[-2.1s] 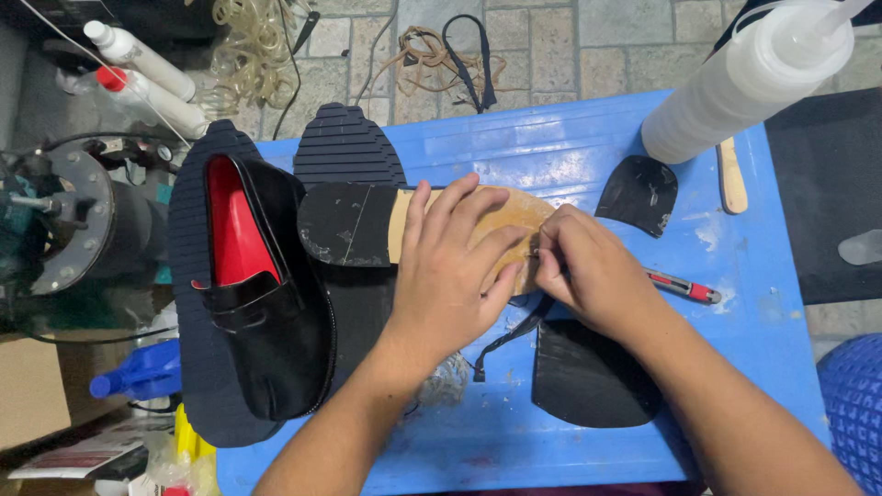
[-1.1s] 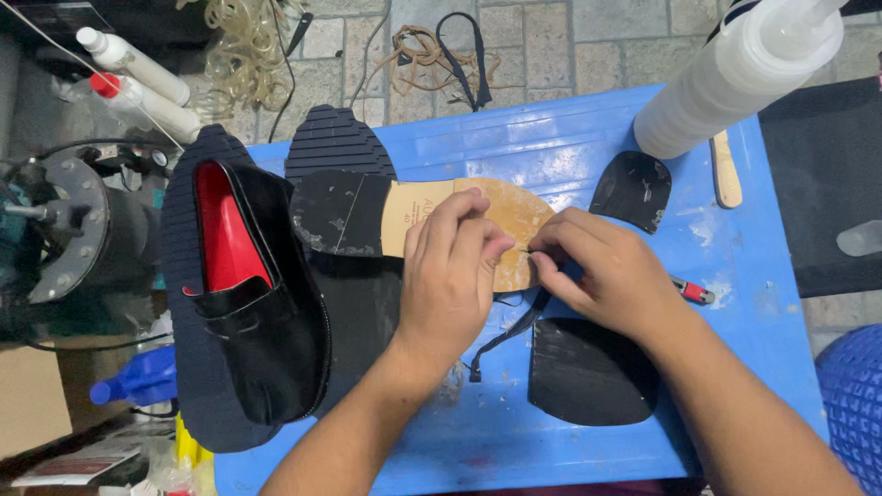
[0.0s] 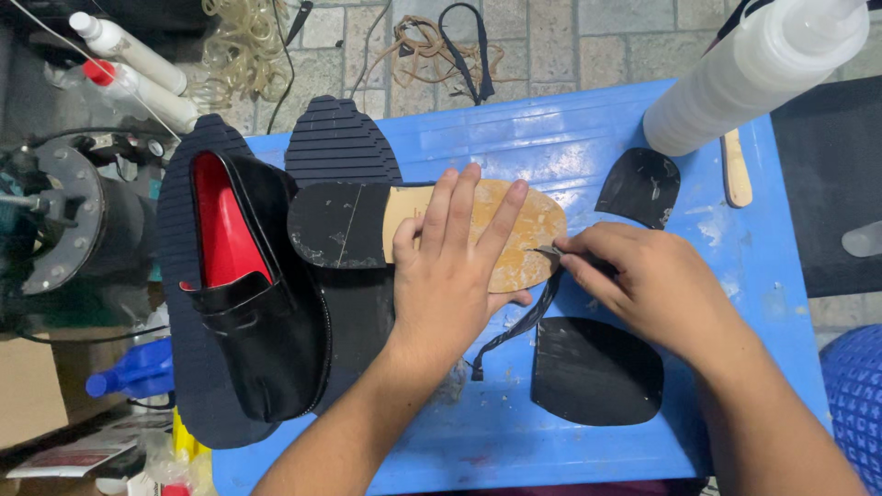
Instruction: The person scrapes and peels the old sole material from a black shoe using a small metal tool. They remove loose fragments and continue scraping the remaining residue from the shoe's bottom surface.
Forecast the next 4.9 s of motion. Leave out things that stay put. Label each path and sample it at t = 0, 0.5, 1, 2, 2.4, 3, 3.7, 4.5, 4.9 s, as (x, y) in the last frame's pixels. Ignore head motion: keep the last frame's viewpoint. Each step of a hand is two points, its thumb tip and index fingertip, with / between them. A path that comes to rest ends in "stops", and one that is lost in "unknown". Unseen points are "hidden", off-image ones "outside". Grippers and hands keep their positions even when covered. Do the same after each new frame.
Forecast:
black loafer with tan sole: (427, 230) (426, 232) (426, 232) (428, 219) (431, 218) (429, 207) stops
left hand: (528, 305)/(520, 184) (526, 301)/(520, 185) (532, 302)/(525, 185) (521, 308)/(527, 196) (513, 317)/(535, 209) (498, 280)/(538, 220) (489, 316)/(542, 220) (489, 286)/(538, 226) (491, 293)/(537, 230)
right hand: (568, 264)/(567, 250) (559, 267)/(565, 254) (534, 257)/(556, 252) (568, 266)/(571, 247) (552, 281)/(548, 262) (548, 287)/(547, 263) (536, 291)/(545, 274) (531, 290)/(541, 275) (533, 305)/(537, 289)

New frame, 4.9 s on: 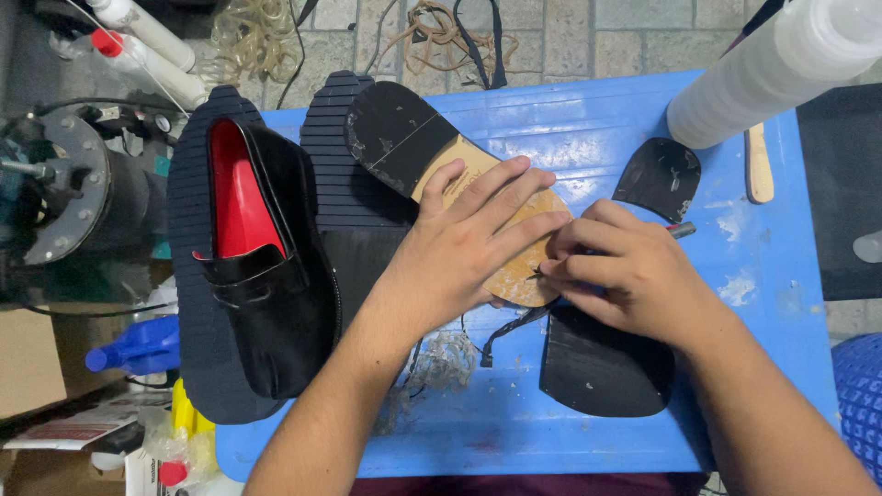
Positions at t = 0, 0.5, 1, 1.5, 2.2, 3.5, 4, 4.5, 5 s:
red and silver utility knife: (616, 249) (630, 230) (685, 264) stops
left hand: (509, 278)/(561, 215) (490, 246)/(553, 211) (510, 299)/(520, 269) (518, 298)/(513, 280) (516, 303)/(507, 283) (522, 309)/(525, 278) (534, 305)/(540, 271) (523, 301)/(533, 270) (521, 298)/(518, 287)
right hand: (552, 292)/(558, 275) (601, 236)/(617, 221) (540, 259)/(539, 205) (538, 263)/(537, 213) (543, 260)/(555, 228) stops

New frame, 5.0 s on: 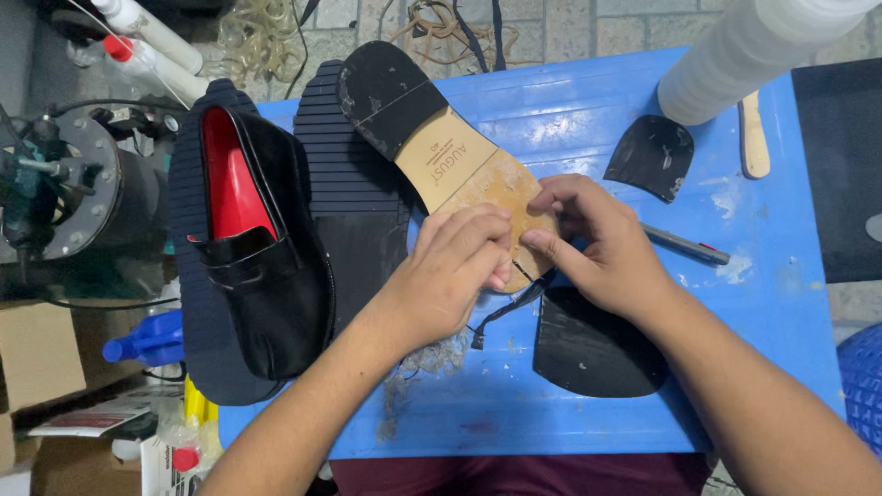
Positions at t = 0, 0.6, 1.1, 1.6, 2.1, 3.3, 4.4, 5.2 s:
red and silver utility knife: (673, 241) (673, 241) (673, 241) (673, 241) (673, 241) (630, 219) (514, 262) (529, 263)
left hand: (503, 277)/(500, 265) (506, 278)/(512, 261) (512, 277)/(508, 249) (490, 266)/(479, 251) (492, 267)/(482, 251) (478, 272)/(434, 177) stops
right hand: (534, 239)/(540, 202) (533, 236)/(539, 201) (531, 239)/(537, 205) (532, 239)/(540, 203) (533, 239)/(543, 206) (615, 230)/(625, 203) (508, 268)/(495, 220) (521, 262)/(505, 222)

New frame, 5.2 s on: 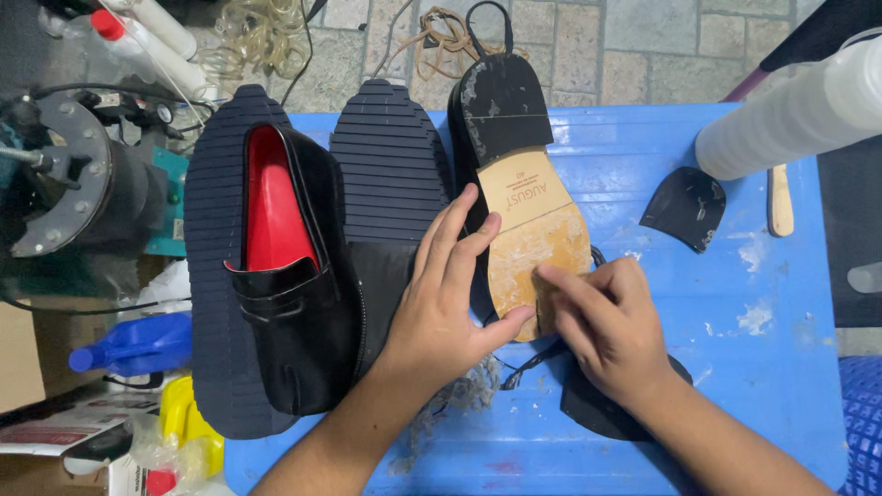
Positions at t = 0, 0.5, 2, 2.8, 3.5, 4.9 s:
black loafer with tan sole: (521, 196) (522, 197) (526, 200) (528, 199) (531, 198) (540, 198)
red and silver utility knife: (576, 311) (600, 299) (619, 286) (610, 285) (640, 274) (696, 295)
left hand: (527, 313)/(496, 216) (525, 308)/(495, 219) (516, 310)/(498, 217) (504, 303)/(513, 220) (491, 297)/(503, 213) (519, 271)/(513, 262)
right hand: (558, 304)/(550, 265) (579, 298)/(574, 261) (592, 283)/(589, 254) (561, 289)/(551, 257) (609, 262)/(602, 227) (536, 305)/(580, 226)

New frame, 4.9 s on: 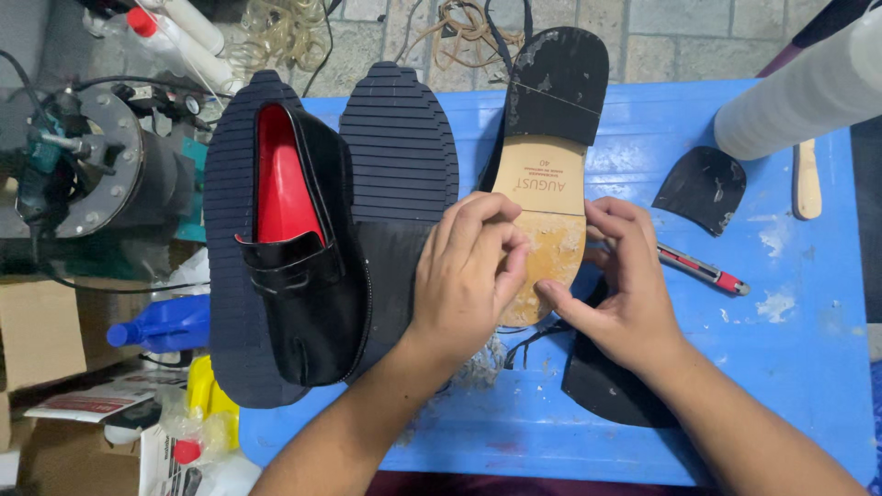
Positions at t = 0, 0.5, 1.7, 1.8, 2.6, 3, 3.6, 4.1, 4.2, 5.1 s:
black loafer with tan sole: (543, 176) (556, 179) (564, 181) (561, 180) (537, 178) (538, 174) (543, 178) stops
left hand: (522, 251)/(515, 241) (517, 245)/(508, 232) (530, 256)/(541, 219) (541, 268)/(542, 231) (520, 230)/(518, 226) (530, 235)/(526, 230) (542, 238)/(547, 214) (549, 238)/(555, 221) (550, 242)/(557, 222) (540, 219)/(545, 209)
right hand: (542, 287)/(585, 204) (546, 281)/(555, 228) (560, 250)/(571, 234) (555, 250)/(565, 237) (546, 266)/(549, 217) (537, 245)/(544, 225) (555, 227)/(563, 220) (572, 218)/(582, 215) (570, 219)/(580, 214) (565, 236)/(573, 218)

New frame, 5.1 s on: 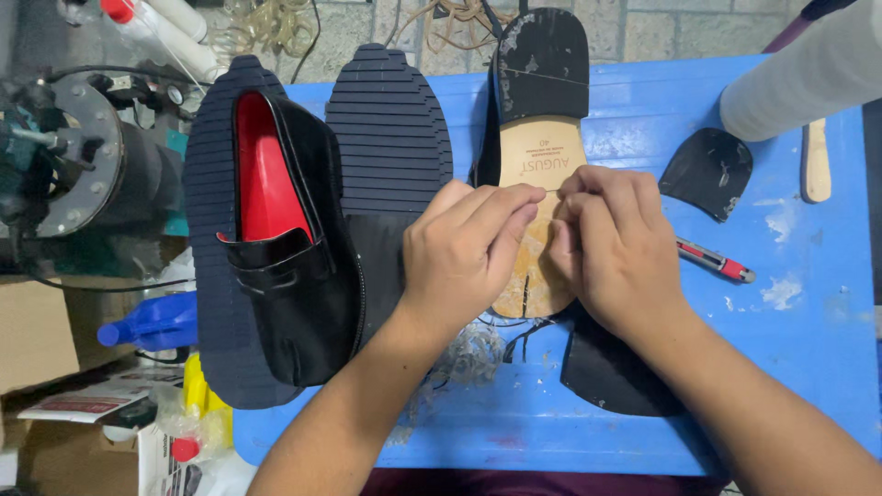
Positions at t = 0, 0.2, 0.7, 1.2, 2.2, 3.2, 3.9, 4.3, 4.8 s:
black loafer with tan sole: (539, 160) (538, 159) (530, 160) (528, 161) (534, 162) (536, 163) (557, 184) (572, 182) (578, 185)
left hand: (533, 207)/(538, 197) (542, 231)/(552, 207) (547, 220)/(545, 217) (549, 210)/(544, 208) (546, 235)/(552, 211) (523, 221)/(514, 208) (475, 217)/(489, 206) (519, 235)/(518, 223) (500, 239)/(515, 204)
right hand: (559, 225)/(567, 205) (561, 222)/(573, 202) (572, 220)/(581, 209) (564, 223)/(568, 205) (569, 216)/(578, 209) (603, 202)/(616, 195) (554, 253)/(572, 221) (515, 263)/(522, 228) (544, 238)/(538, 229)

